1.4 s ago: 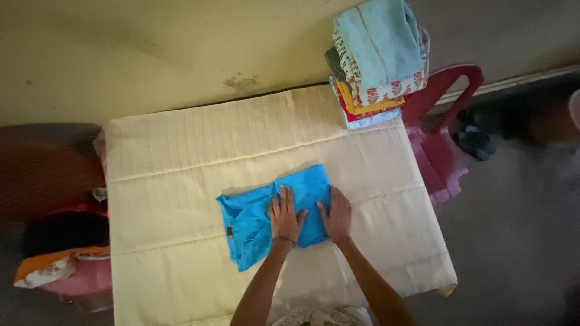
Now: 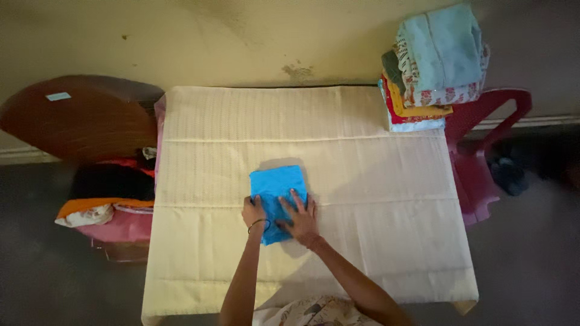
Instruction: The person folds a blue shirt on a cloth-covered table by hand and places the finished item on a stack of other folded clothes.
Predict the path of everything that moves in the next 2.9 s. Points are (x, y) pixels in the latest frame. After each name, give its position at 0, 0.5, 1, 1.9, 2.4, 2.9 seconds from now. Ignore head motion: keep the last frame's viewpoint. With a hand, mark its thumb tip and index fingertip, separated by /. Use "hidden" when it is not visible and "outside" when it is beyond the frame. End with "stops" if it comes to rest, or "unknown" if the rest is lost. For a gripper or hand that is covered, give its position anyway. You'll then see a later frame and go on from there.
bright blue shirt: (278, 201) (298, 198) (310, 196) (432, 41) (424, 46) (411, 60)
left hand: (258, 195)/(252, 199) (283, 206)/(259, 207) (289, 193)/(286, 198) (399, 62)/(385, 65) (440, 58)/(423, 27) (432, 70)/(411, 42)
right hand: (278, 222)/(281, 198) (324, 200)/(333, 194) (327, 197)/(329, 196) (473, 37)/(472, 37) (426, 52)/(438, 25) (410, 69)/(420, 44)

